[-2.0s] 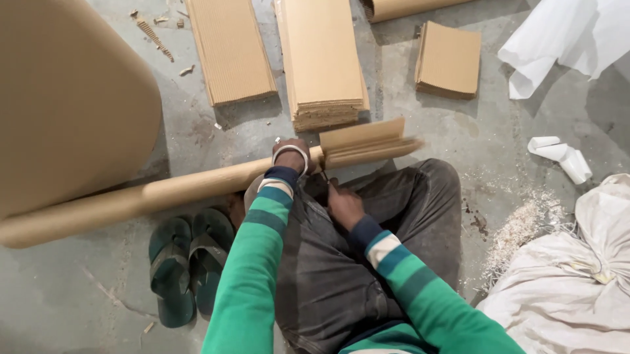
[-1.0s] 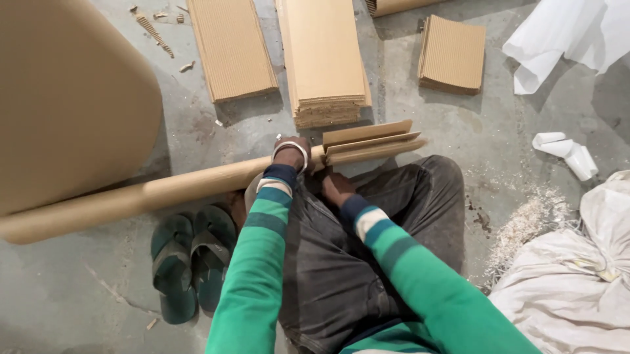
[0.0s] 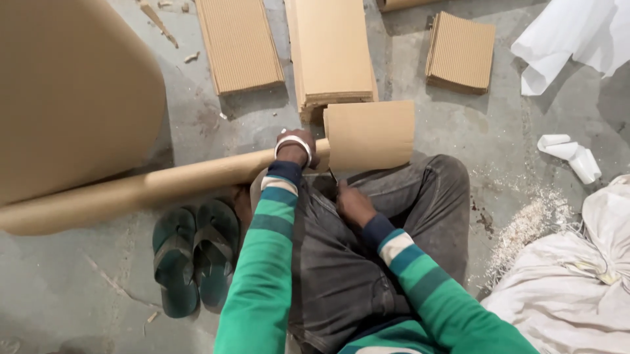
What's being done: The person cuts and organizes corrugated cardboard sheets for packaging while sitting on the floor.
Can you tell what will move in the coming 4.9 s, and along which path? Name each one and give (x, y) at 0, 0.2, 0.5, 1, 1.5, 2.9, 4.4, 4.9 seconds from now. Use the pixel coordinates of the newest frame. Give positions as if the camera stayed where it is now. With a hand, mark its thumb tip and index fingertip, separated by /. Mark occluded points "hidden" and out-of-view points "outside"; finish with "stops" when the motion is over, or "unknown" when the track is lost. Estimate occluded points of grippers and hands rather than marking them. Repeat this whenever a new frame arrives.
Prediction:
bundle of corrugated cardboard strips: (169, 183) (166, 183) (171, 184) (172, 183) (170, 186) (128, 232) (55, 308) (146, 66)
knife with pale handle: (335, 180) (329, 165) (338, 188) (335, 182) (332, 174) hidden (359, 204) (359, 204)
left hand: (313, 169)/(305, 154) (314, 165)/(305, 151) (314, 165)/(308, 154) (315, 167)/(308, 153) (313, 165)/(307, 153) (290, 208)/(265, 152) (164, 352)/(128, 349) (188, 168)/(156, 161)
right hand: (340, 198)/(343, 186) (328, 186)/(331, 179) (343, 208)/(347, 197) (336, 202)/(340, 190) (334, 191)/(338, 177) (295, 197)/(288, 177) (322, 223)/(298, 233) (263, 116)/(253, 54)

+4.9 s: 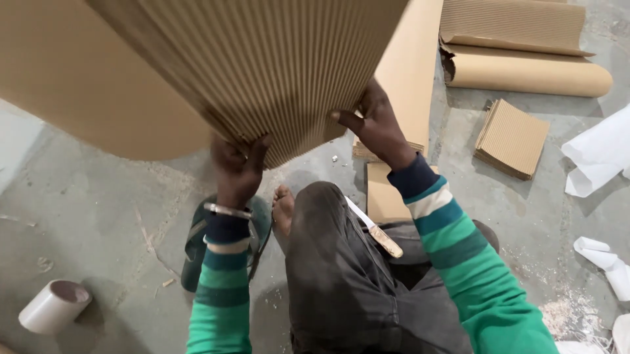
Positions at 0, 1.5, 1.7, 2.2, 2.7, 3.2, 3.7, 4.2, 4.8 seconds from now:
bundle of corrugated cardboard strips: (271, 59) (314, 66) (322, 66) (338, 41) (329, 49) (328, 51) (329, 54) stops
bundle of small cardboard squares: (386, 195) (386, 195) (386, 195) (386, 195) (386, 195) (386, 195) (386, 195) (386, 195) (404, 200)
left hand: (266, 138)/(246, 126) (301, 120)/(297, 112) (308, 106)/(295, 92) (355, 187)/(344, 169) (354, 187)/(344, 172) (355, 187)/(342, 174) (356, 185)/(343, 173) (351, 185)/(340, 171) (354, 192)/(342, 181)
right hand: (333, 116)/(341, 72) (336, 160)/(341, 144) (341, 144)/(345, 134) (348, 80)/(349, 80) (343, 95)/(344, 96) (343, 93)/(343, 96) (341, 95)/(344, 96) (349, 151)/(354, 142) (421, 204)/(449, 192)

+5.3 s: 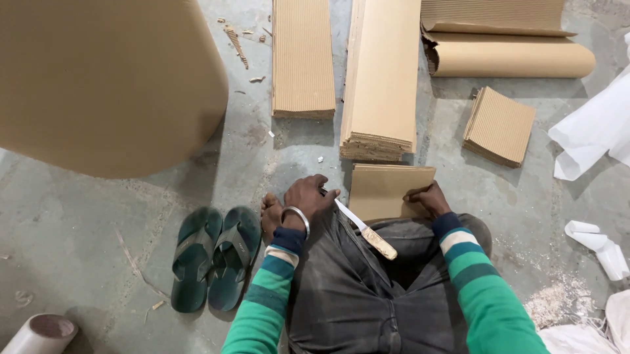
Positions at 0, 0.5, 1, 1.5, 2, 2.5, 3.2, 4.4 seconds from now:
bundle of small cardboard squares: (390, 193) (380, 166) (373, 181) (356, 187) (361, 167) (402, 183) (381, 182) (387, 152)
left hand: (337, 191)/(326, 181) (335, 191)/(324, 182) (336, 189)/(324, 180) (336, 181)/(336, 171) (341, 188)/(337, 170) (358, 202)/(357, 186) (352, 186)/(350, 175) (365, 173)/(359, 170)
right hand: (407, 197)/(409, 189) (400, 173)/(403, 149) (383, 184)/(379, 162) (378, 221)/(372, 208) (418, 221)/(423, 200) (418, 203)/(440, 173) (390, 197)/(391, 187) (402, 193)/(400, 188)

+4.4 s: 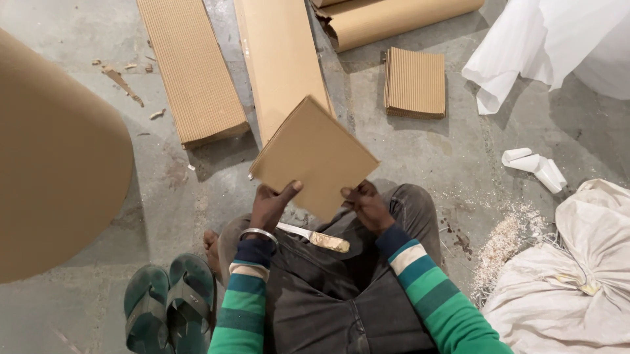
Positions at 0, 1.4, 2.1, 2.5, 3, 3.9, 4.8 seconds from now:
bundle of small cardboard squares: (314, 157) (406, 75) (409, 83) stops
bundle of long smooth cardboard sheets: (283, 59) (283, 59) (283, 59) (260, 74) (258, 74) (270, 118) (283, 98)
left hand: (300, 186)/(296, 181) (306, 209)/(298, 196) (302, 203)/(293, 190) (265, 149)/(256, 147) (258, 145)/(255, 144) (286, 168)/(284, 163) (273, 156)/(267, 136)
right hand: (347, 189)/(344, 184) (411, 103)/(410, 104) (391, 110)/(391, 115) (320, 130)/(318, 132) (320, 127)/(318, 127) (353, 192)/(339, 186) (341, 166)/(343, 129)

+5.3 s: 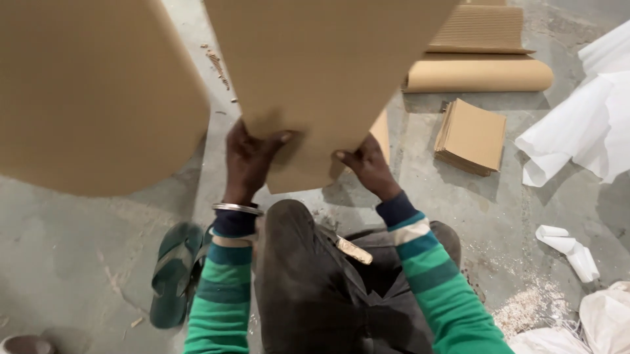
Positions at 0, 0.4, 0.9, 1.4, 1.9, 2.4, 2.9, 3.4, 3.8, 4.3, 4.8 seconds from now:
bundle of long smooth cardboard sheets: (320, 69) (251, 76) (226, 80) (149, 78) (146, 73) (134, 70) (126, 74) (84, 64) (96, 63) (141, 73) (157, 93)
single corrugated cardboard strip: hidden hidden hidden (302, 57) (305, 56) (324, 73) (263, 113) (193, 78) (203, 75) (244, 70) (226, 86)
left hand: (289, 137)/(277, 117) (245, 151)/(228, 133) (238, 149)/(224, 138) (188, 152)/(176, 152) (193, 148)/(179, 152) (181, 138)/(168, 141) (178, 137)/(160, 131) (168, 133)/(156, 127) (182, 132)/(167, 128) (199, 136)/(193, 130) (210, 139)/(199, 130)
right hand: (339, 154)/(342, 135) (292, 152)/(294, 127) (284, 149)/(287, 124) (324, 109)/(334, 101) (324, 109)/(338, 102) (366, 126)/(366, 113) (279, 179)/(283, 166) (236, 200)/(216, 191) (233, 197)/(210, 190) (248, 99)/(291, 55) (249, 121)/(262, 75)

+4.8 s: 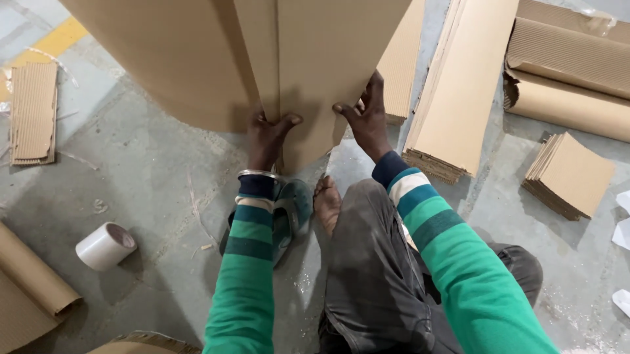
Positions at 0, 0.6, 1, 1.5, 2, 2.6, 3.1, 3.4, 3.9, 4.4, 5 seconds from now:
bundle of long smooth cardboard sheets: (262, 59) (261, 65) (267, 67) (258, 67) (258, 51) (240, 14) (249, 8) (239, 7) (239, 11) (234, 1) (234, 25)
single corrugated cardboard strip: (325, 69) (322, 75) (331, 77) (326, 78) (329, 68) (321, 52) (323, 54) (317, 54) (319, 53) (319, 54) (313, 66)
left hand: (297, 115)/(289, 104) (305, 126)/(296, 113) (310, 128)/(302, 115) (309, 132)/(294, 118) (310, 139)/(303, 125) (307, 70)/(252, 37) (310, 72)/(275, 50) (304, 71)/(248, 37) (302, 68)/(264, 43) (305, 71)/(241, 32) (303, 72)/(259, 39)
right hand: (336, 107)/(366, 65) (330, 125)/(345, 90) (339, 129)/(348, 92) (337, 132)/(345, 101) (356, 109)/(365, 71) (352, 103)/(363, 65) (357, 84)/(377, 33) (352, 84)/(378, 29) (354, 77)/(378, 26) (353, 66)/(370, 34) (340, 79)/(367, 35)

